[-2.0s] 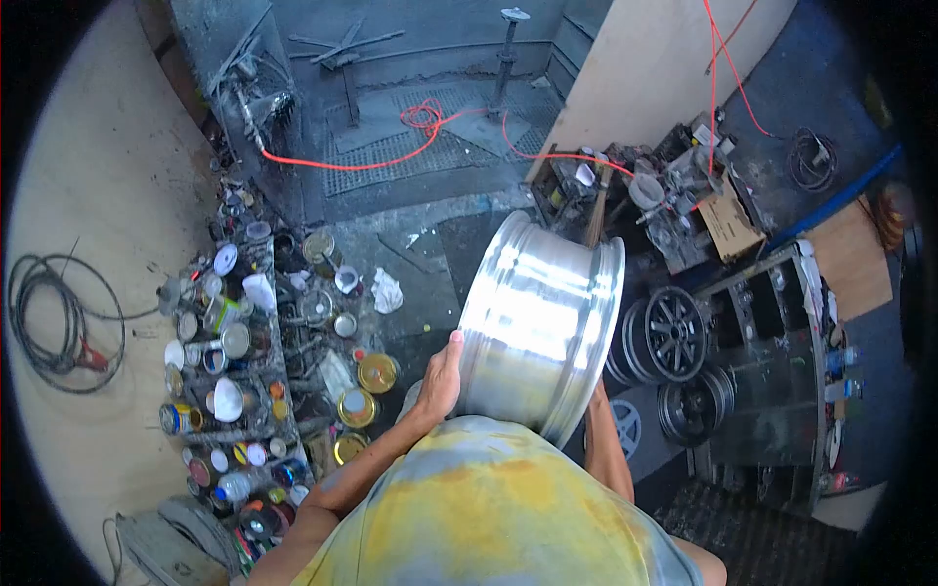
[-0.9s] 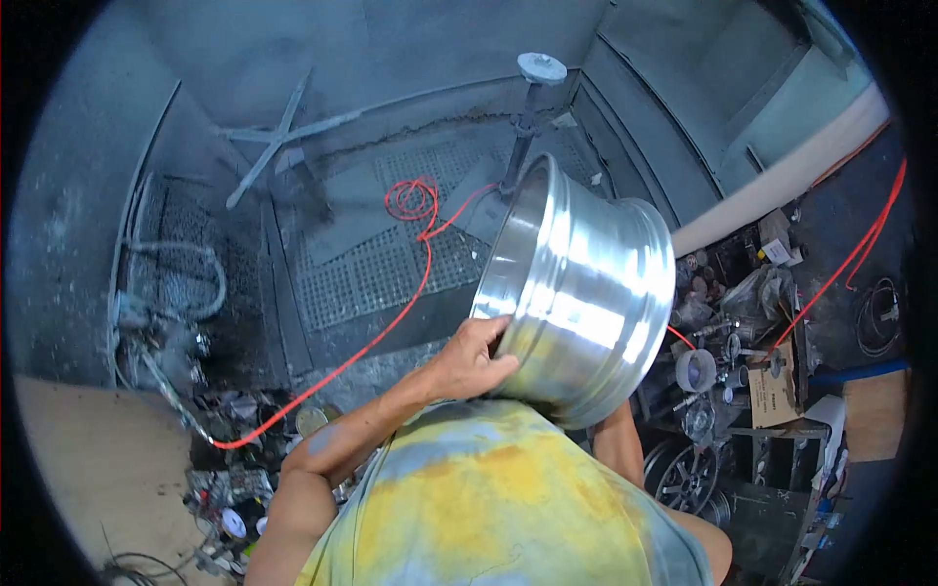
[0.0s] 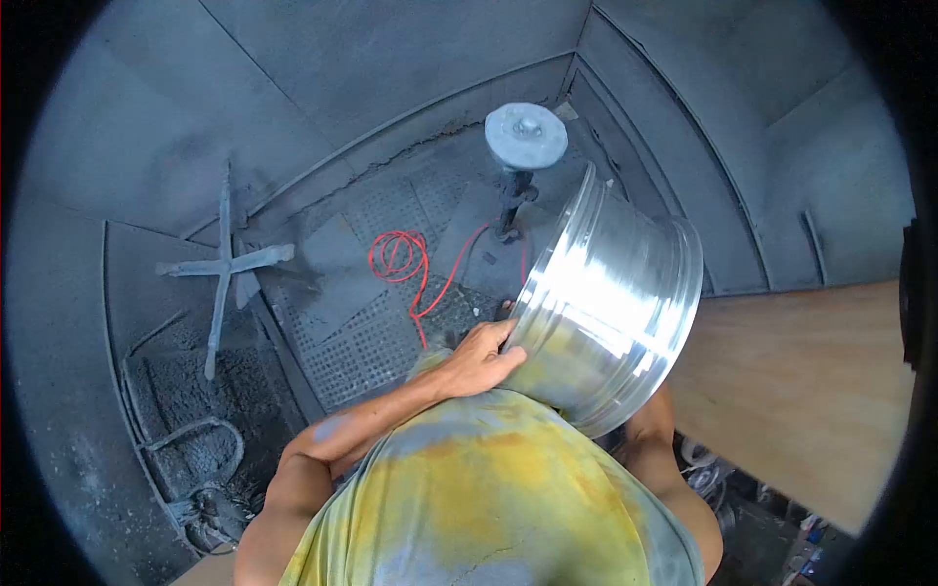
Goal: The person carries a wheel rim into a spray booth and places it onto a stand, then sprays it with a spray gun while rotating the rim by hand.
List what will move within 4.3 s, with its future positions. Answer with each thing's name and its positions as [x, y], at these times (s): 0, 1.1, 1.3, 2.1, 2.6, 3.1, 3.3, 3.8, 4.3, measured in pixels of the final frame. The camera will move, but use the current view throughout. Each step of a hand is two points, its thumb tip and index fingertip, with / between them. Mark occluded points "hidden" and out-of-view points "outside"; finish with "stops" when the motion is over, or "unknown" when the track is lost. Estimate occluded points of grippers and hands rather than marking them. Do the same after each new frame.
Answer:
silver alloy wheel rim: [604, 300] [548, 156] [539, 146] [531, 118] [544, 130] stops
metal spray gun with paint cup: [191, 524] [191, 524] [191, 524] [191, 524] [191, 524] [178, 470] [175, 468] [136, 403] [396, 195]
left hand: [524, 348]/[532, 341] [424, 145]/[454, 149] [421, 133]/[454, 142] [372, 323]/[376, 335] [189, 444]/[192, 447] [189, 475]/[185, 483] [185, 477]/[179, 480] [150, 422]/[157, 422] [417, 265]/[395, 217]
right hand: [642, 320]/[615, 333] [577, 71]/[611, 98] [571, 61]/[602, 90] [564, 64]/[575, 59] [382, 325]/[383, 316] [300, 379]/[302, 367] [282, 380]/[286, 369] [217, 402]/[213, 384] [372, 220]/[409, 152]

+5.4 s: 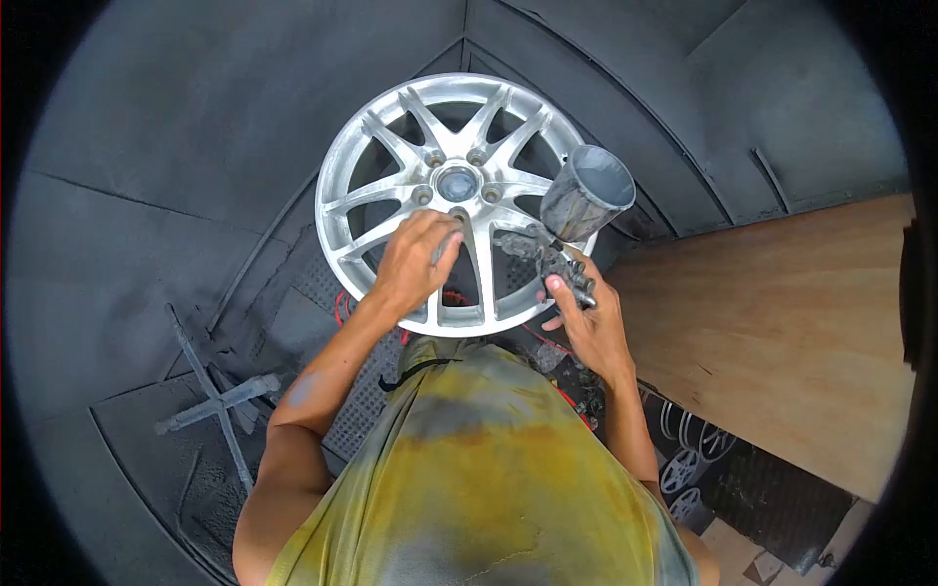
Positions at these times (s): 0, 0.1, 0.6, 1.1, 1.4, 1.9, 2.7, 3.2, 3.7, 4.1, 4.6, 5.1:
metal spray gun with paint cup: [557, 252] [535, 241] [531, 182] [500, 159] [468, 143] [478, 150] [623, 218] [475, 390] [450, 420] [376, 369] [433, 344] [455, 275]
left hand: [456, 240]/[459, 229] [443, 225]/[444, 215] [421, 208]/[414, 202] [429, 194]/[421, 191] [423, 173]/[424, 158] [428, 165]/[430, 157] [383, 197]/[361, 191] [387, 211]/[366, 205] [415, 315]/[410, 277] [360, 273]/[362, 289] [356, 278]/[372, 295] [351, 272]/[359, 284]
right hand: [553, 278]/[554, 249] [532, 270]/[534, 241] [527, 214]/[540, 187] [498, 193]/[514, 166] [471, 168]/[489, 141] [478, 177]/[496, 149] [613, 234]/[625, 221] [467, 401]/[490, 377] [440, 440]/[458, 410] [374, 393]/[392, 361] [435, 372]/[447, 337] [443, 306]/[480, 286]

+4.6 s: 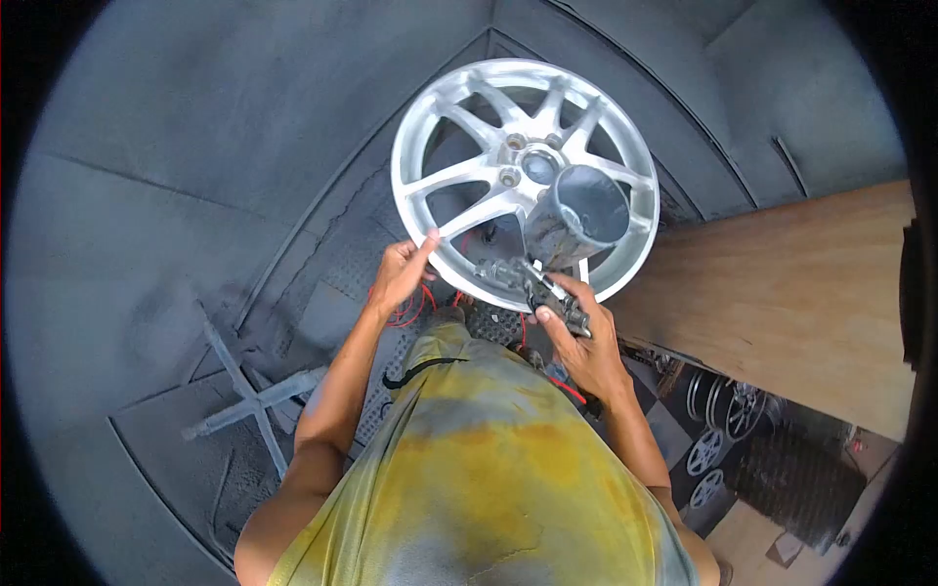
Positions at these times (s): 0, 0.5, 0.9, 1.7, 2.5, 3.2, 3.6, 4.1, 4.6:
metal spray gun with paint cup: [548, 281] [602, 219] [633, 213] [684, 241] [669, 228] [665, 218] [685, 204] [659, 208] [651, 181]
left hand: [433, 233]/[441, 254] [430, 227]/[431, 242] [422, 190]/[426, 209] [427, 208]/[432, 225] [417, 311]/[397, 313] [411, 303]/[384, 315] [407, 297]/[384, 307] [412, 288]/[392, 299] [400, 290]/[383, 300]
right hand: [540, 313]/[549, 280] [577, 238]/[601, 225] [616, 224]/[627, 217] [671, 254]/[671, 253] [651, 243]/[659, 237] [651, 230]/[657, 227] [667, 215]/[673, 215] [644, 224]/[651, 219] [635, 193]/[641, 193]

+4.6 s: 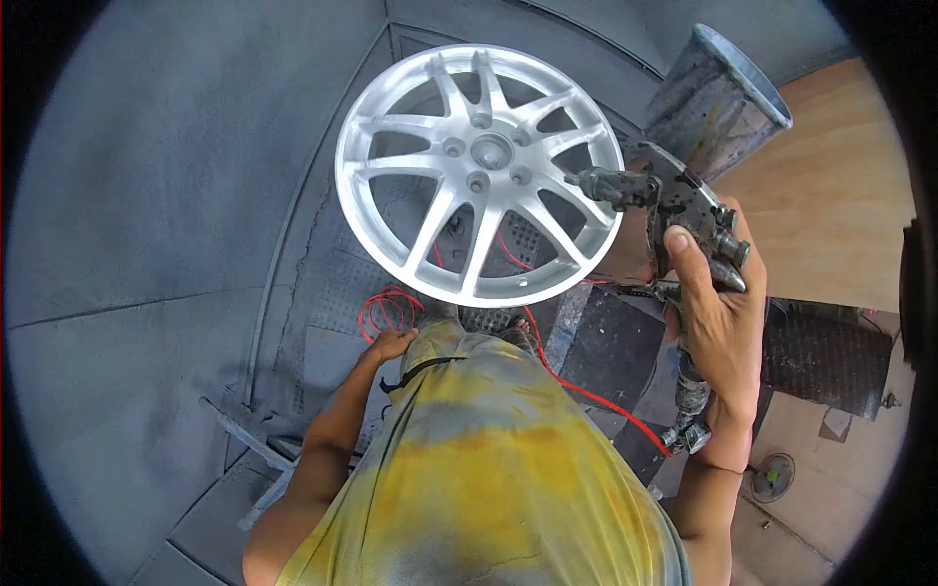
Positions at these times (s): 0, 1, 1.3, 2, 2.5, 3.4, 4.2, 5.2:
silver alloy wheel rim: [479, 173] [478, 171] [480, 174] [467, 162] [468, 157] [452, 159] [442, 154] [468, 152]
metal spray gun with paint cup: [683, 199] [728, 230] [760, 228] [761, 227] [672, 198] [719, 99] [754, 275] [719, 375]
left hand: [416, 330]/[405, 344] [384, 273]/[386, 286] [366, 243]/[377, 240] [471, 280]/[480, 274] [489, 333]/[491, 336] [435, 346]/[440, 349] [469, 375]/[471, 378] [485, 341]/[484, 347]
right hand: [675, 226]/[672, 211] [727, 255]/[718, 240] [756, 251]/[749, 243] [760, 246]/[752, 239] [675, 232]/[661, 206] [708, 109]/[704, 103] [748, 290]/[747, 288] [716, 395]/[711, 377]

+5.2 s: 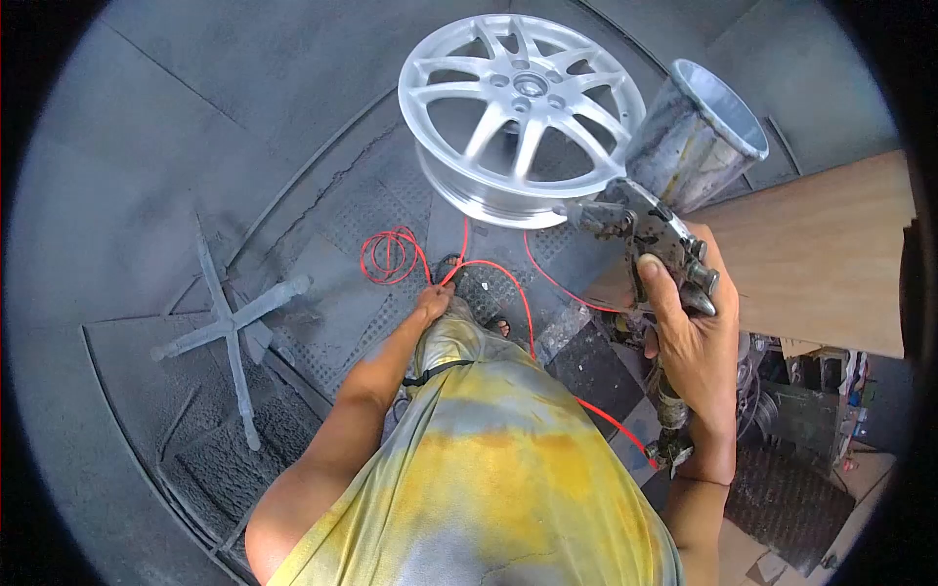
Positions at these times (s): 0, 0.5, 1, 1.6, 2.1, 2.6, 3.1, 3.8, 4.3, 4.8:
silver alloy wheel rim: [522, 117] [524, 123] [510, 119] [511, 118] [516, 120] [510, 120] [502, 120] [505, 131] [513, 128] [511, 124]
metal spray gun with paint cup: [657, 231] [713, 216] [726, 207] [672, 90] [696, 111] [720, 115] [721, 98] [754, 100] [732, 110] [753, 150]
left hand: [451, 287]/[448, 296] [440, 197]/[463, 203] [485, 216]/[503, 211] [470, 208]/[489, 209] [467, 212]/[488, 216] [463, 207]/[480, 214] [454, 210]/[467, 213] [412, 169]/[425, 173] [431, 178]/[454, 183] [492, 238]/[499, 263]
right hand: [649, 256]/[647, 245] [702, 239]/[701, 227] [719, 224]/[714, 222] [666, 93]/[662, 104] [694, 115]/[686, 124] [713, 119]/[708, 127] [717, 101]/[711, 109] [746, 100]/[743, 109] [729, 110]/[722, 121] [745, 150]/[745, 155]

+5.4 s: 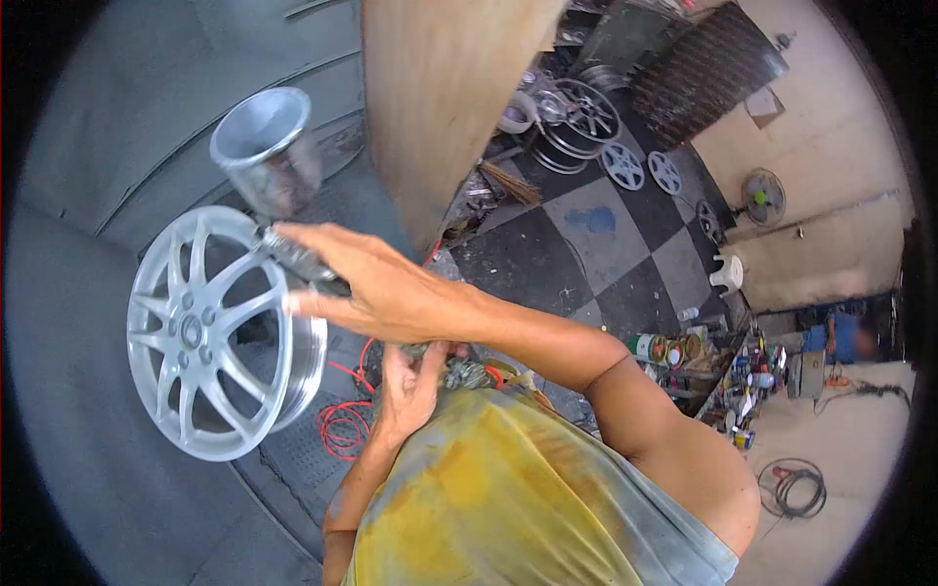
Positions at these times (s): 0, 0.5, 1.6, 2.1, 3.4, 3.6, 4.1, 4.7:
metal spray gun with paint cup: [296, 249] [243, 276] [288, 257] [303, 200] [350, 250] [335, 270] [290, 283] [254, 314]
left hand: [443, 340]/[444, 327] [414, 328]/[402, 311] [451, 318]/[439, 299] [442, 273]/[439, 259] [541, 359]/[489, 299] [532, 373]/[493, 321] [367, 390]/[384, 386] [403, 439]/[407, 397]
right hand: [295, 312]/[284, 228] [646, 229]/[653, 202] [651, 215]/[659, 200] [775, 355]/[771, 361] [361, 317]/[348, 273] [339, 332]/[328, 288] [296, 322]/[299, 293] [263, 374]/[255, 314]

